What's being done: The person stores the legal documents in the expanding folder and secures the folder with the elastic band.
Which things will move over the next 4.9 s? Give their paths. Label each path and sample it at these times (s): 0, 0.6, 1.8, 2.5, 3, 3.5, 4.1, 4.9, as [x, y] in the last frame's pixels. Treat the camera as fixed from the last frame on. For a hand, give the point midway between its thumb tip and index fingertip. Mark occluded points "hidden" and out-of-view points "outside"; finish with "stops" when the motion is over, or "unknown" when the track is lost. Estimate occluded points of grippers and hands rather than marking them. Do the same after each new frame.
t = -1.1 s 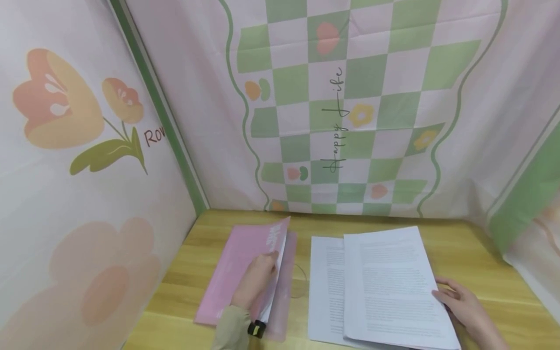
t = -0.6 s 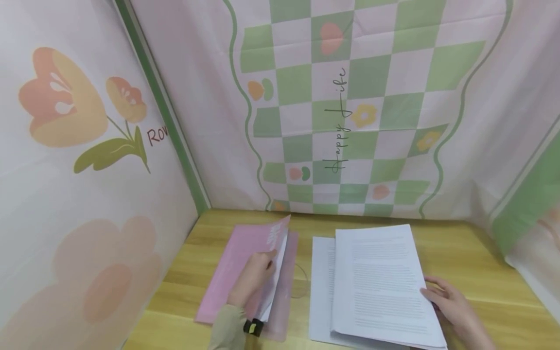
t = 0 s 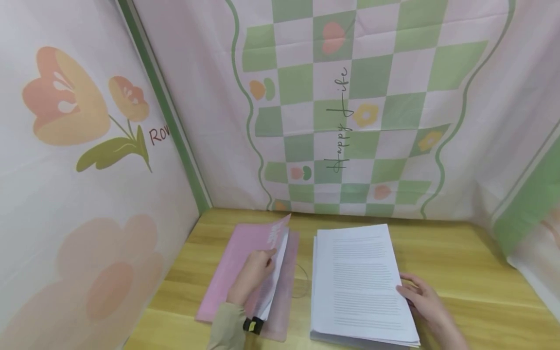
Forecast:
stack of printed white papers: [360, 282] [344, 277] [325, 273] [319, 272] [315, 272] [307, 274] [303, 276] [303, 274]
right hand: [409, 281] [392, 274] [372, 270] [366, 269] [361, 268] [353, 270] [346, 272] [344, 270]

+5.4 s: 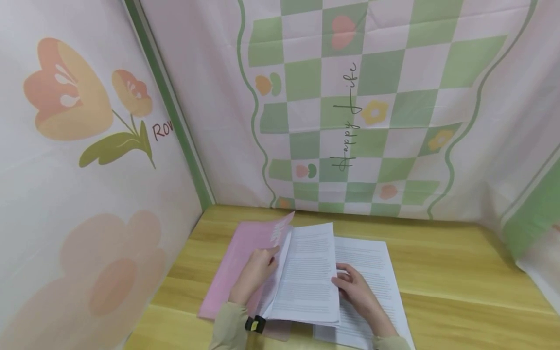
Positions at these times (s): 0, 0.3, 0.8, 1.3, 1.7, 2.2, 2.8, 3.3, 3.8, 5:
stack of printed white papers: [304, 274] [303, 273] [302, 276] [301, 275] [298, 278] [298, 282] [297, 282] [294, 279] stops
right hand: [344, 272] [346, 270] [344, 275] [344, 275] [338, 276] [340, 280] [337, 278] [333, 275] [329, 274] [320, 273]

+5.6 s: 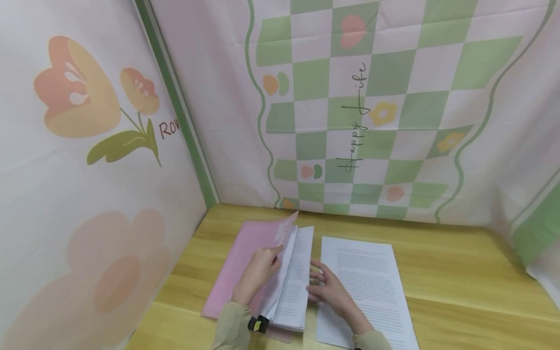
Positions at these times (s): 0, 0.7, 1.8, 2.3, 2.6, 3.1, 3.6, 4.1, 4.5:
left hand: [292, 252] [292, 253] [293, 254] [293, 253] [293, 254] [294, 254] [295, 255] [296, 261] [292, 265]
right hand: [321, 273] [314, 272] [305, 273] [302, 273] [300, 273] [300, 275] [317, 278] [345, 278] [374, 276]

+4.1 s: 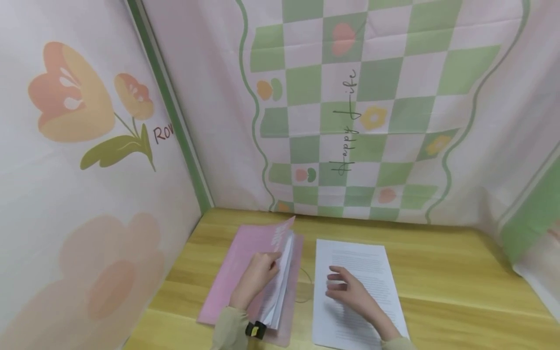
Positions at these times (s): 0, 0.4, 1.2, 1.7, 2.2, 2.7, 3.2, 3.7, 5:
right hand: [339, 279] [367, 277] [396, 284] [402, 291] [401, 296] [399, 304] [401, 304] [400, 303] [401, 296]

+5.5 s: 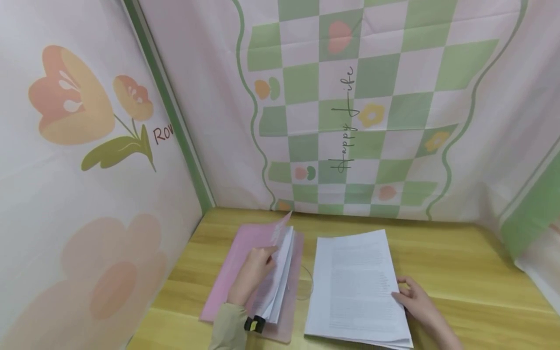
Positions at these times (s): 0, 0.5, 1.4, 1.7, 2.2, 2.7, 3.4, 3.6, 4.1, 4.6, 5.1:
stack of printed white papers: [356, 288] [357, 279] [340, 276] [334, 276] [334, 277] [334, 277] [335, 277] [335, 277] [336, 276] [336, 275] [327, 275]
right hand: [404, 288] [405, 280] [386, 277] [380, 276] [379, 276] [379, 275] [380, 275] [380, 275] [381, 275] [382, 275] [375, 275]

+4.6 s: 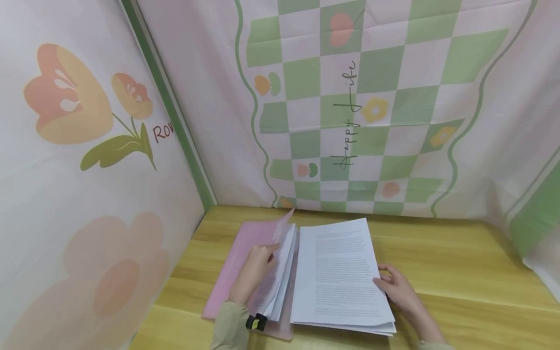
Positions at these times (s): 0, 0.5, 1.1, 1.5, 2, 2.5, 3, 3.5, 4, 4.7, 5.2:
stack of printed white papers: [339, 273] [329, 273] [322, 271] [318, 272] [318, 274] [318, 276] [315, 274] [313, 272] [310, 272] [305, 272] [302, 271]
right hand: [385, 274] [377, 274] [368, 272] [363, 271] [362, 273] [363, 275] [360, 273] [358, 271] [353, 271] [347, 271] [341, 269]

